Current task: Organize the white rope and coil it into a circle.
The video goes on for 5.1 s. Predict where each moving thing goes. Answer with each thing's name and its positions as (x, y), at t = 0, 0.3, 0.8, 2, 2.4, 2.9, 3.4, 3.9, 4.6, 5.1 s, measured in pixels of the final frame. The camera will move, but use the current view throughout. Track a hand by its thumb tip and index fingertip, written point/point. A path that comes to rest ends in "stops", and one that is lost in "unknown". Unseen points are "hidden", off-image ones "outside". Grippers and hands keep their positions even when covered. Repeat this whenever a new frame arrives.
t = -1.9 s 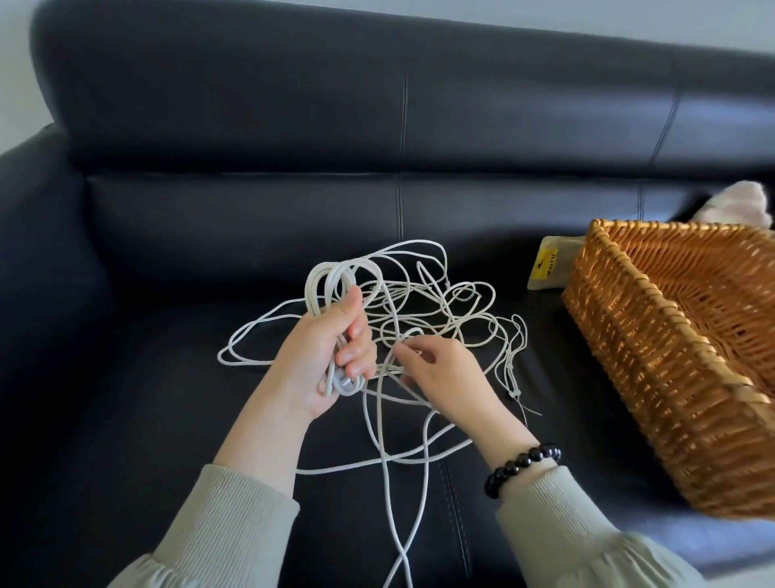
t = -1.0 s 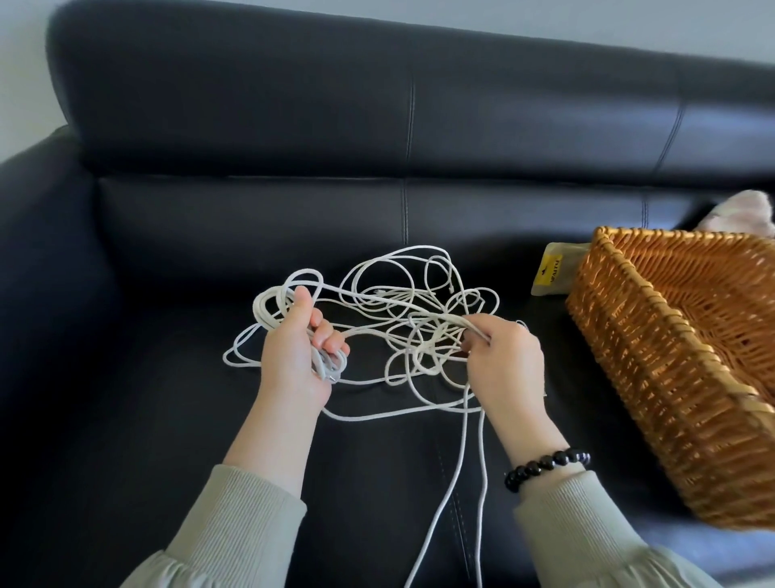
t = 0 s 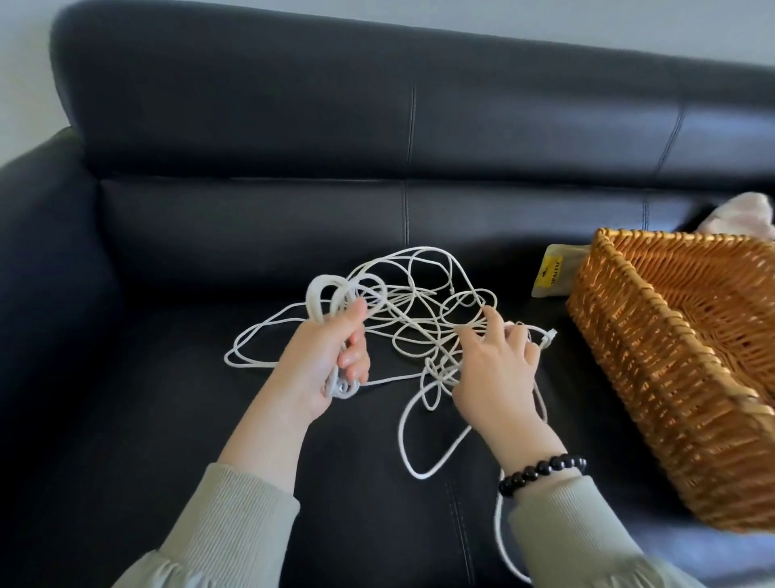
white rope: (394, 327) (388, 325) (387, 327) (362, 348) (368, 360) (373, 342) (384, 369) (392, 345) (409, 374) (405, 361)
left hand: (365, 298)/(353, 339) (391, 318)/(370, 357) (408, 358)/(373, 374) (318, 283)/(340, 313) (281, 281)/(302, 311) (265, 280)/(286, 307) (343, 294)/(345, 323) (425, 388)/(407, 385) (425, 415)/(402, 435) (425, 395)/(403, 420)
right hand: (463, 365)/(458, 319) (458, 365)/(459, 351) (419, 347)/(426, 346) (403, 362)/(409, 354) (446, 390)/(430, 403) (461, 382)/(442, 337) (431, 343)/(415, 345) (435, 349)/(441, 354) (435, 330)/(452, 339) (434, 349)/(443, 356)

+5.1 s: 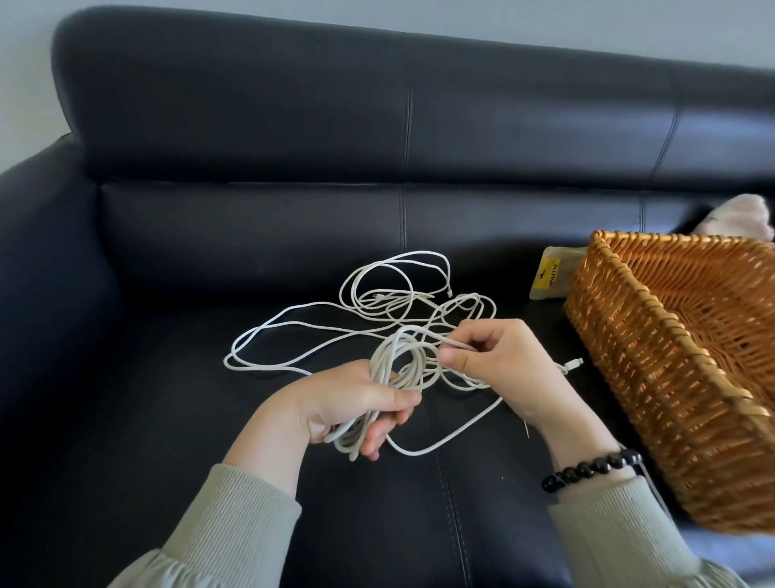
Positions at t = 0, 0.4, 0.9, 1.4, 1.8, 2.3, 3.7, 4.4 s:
white rope: (400, 364) (404, 351) (368, 318) (362, 359) (350, 366) (350, 324) (402, 341) (358, 374)
left hand: (420, 398)/(398, 422) (436, 382)/(409, 411) (386, 313)/(403, 334) (360, 298)/(375, 324) (312, 290)/(326, 319) (383, 329)/(371, 357) (435, 368)/(436, 382) (363, 304)/(372, 305)
right hand: (428, 351)/(437, 358) (427, 336)/(442, 355) (455, 331)/(447, 333) (414, 362)/(416, 372) (435, 360)/(452, 377) (446, 361)/(460, 372) (452, 317)/(472, 344) (447, 333)/(440, 338)

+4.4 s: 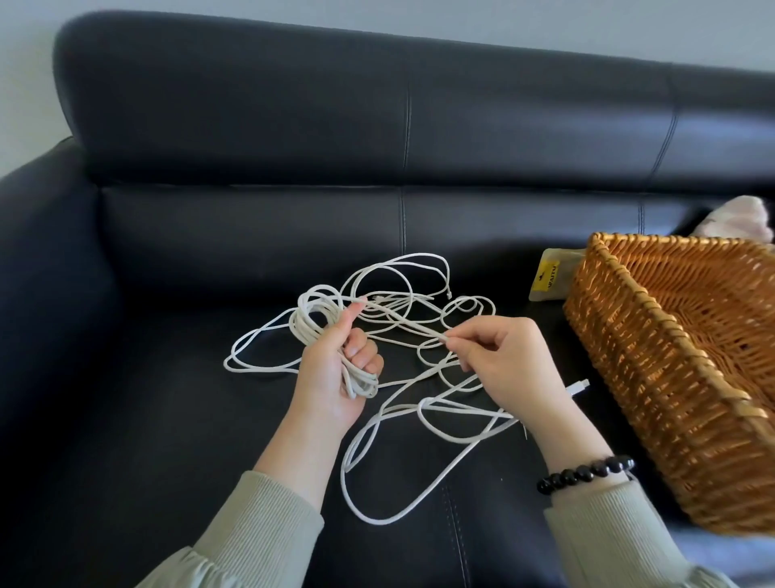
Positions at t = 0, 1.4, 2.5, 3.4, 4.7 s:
white rope: (357, 376) (340, 372) (425, 395) (361, 324) (350, 367)
left hand: (362, 306)/(371, 308) (336, 310)/(346, 318) (436, 453)/(429, 445) (389, 323)/(400, 326) (335, 303)/(342, 315)
right hand: (446, 335)/(439, 340) (463, 315)/(477, 346) (440, 335)/(439, 342) (447, 334)/(469, 367) (445, 395)/(434, 386)

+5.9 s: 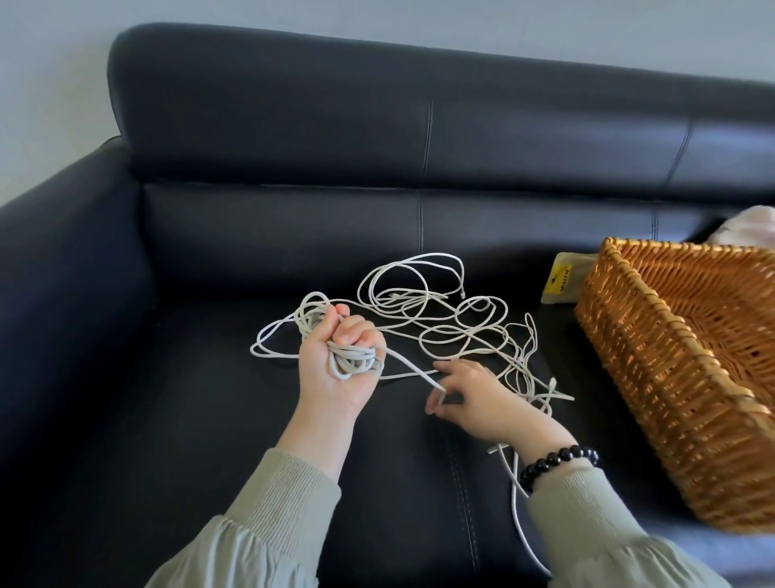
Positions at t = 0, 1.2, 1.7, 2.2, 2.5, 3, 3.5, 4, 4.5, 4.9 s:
white rope: (351, 356) (429, 376) (445, 389) (436, 353) (408, 325) (375, 319) (381, 341) (331, 315) (360, 317) (427, 357)
left hand: (341, 302)/(346, 310) (453, 422)/(422, 408) (447, 427)/(434, 421) (457, 383)/(456, 390) (444, 339)/(429, 349) (398, 321)/(404, 320) (389, 305)/(398, 304) (339, 295)/(339, 314) (382, 315)/(375, 335) (462, 376)/(437, 392)
right hand: (436, 406)/(421, 405) (450, 350)/(491, 362) (451, 341)/(497, 356) (466, 317)/(483, 351) (459, 342)/(470, 363) (452, 359)/(460, 371) (440, 371)/(430, 385) (447, 375)/(471, 397) (471, 350)/(458, 361) (478, 323)/(482, 329)

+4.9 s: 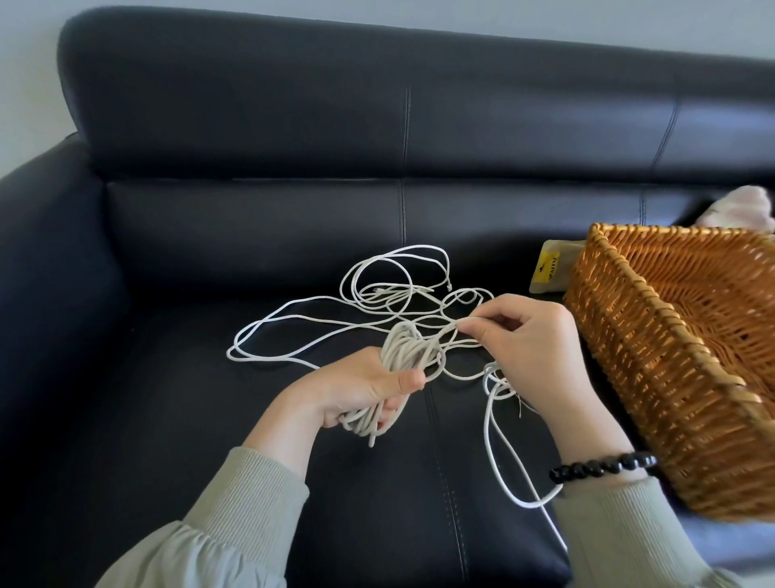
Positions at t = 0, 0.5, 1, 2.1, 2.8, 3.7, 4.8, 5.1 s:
white rope: (406, 358) (434, 384) (396, 334) (343, 336) (323, 334) (321, 332) (425, 384) (406, 365)
left hand: (438, 379)/(420, 393) (439, 428)/(443, 422) (425, 359)/(431, 366) (344, 295)/(365, 291) (320, 296)/(319, 318) (325, 297)/(328, 317) (436, 427)/(443, 420) (428, 407)/(432, 411)
right hand: (458, 319)/(462, 326) (436, 315)/(448, 326) (459, 312)/(459, 332) (429, 339)/(439, 370) (405, 386)/(424, 401) (453, 356)/(427, 378) (432, 330)/(448, 342) (436, 335)/(440, 343)

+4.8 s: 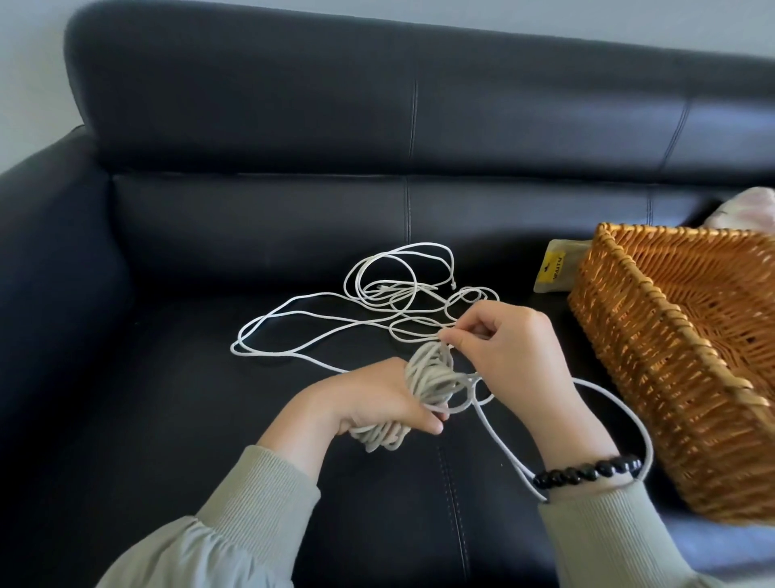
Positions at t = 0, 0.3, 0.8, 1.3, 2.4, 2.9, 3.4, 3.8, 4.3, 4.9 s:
white rope: (430, 382) (411, 363) (382, 332) (354, 336) (315, 330) (346, 332) (348, 338) (307, 299) (384, 347) (406, 386)
left hand: (440, 425)/(447, 418) (433, 405)/(437, 409) (414, 343)/(437, 329) (377, 305)/(378, 311) (316, 282)/(312, 295) (364, 293)/(367, 298) (352, 290)/(355, 307) (322, 290)/(323, 296) (418, 357)/(381, 379) (404, 431)/(392, 415)
right hand: (438, 328)/(453, 340) (441, 332)/(445, 341) (447, 351)/(453, 359) (458, 352)/(451, 356) (493, 382)/(476, 348) (431, 382)/(407, 334) (421, 393)/(406, 396) (464, 402)/(449, 411) (453, 335)/(441, 335) (439, 324)/(439, 327)

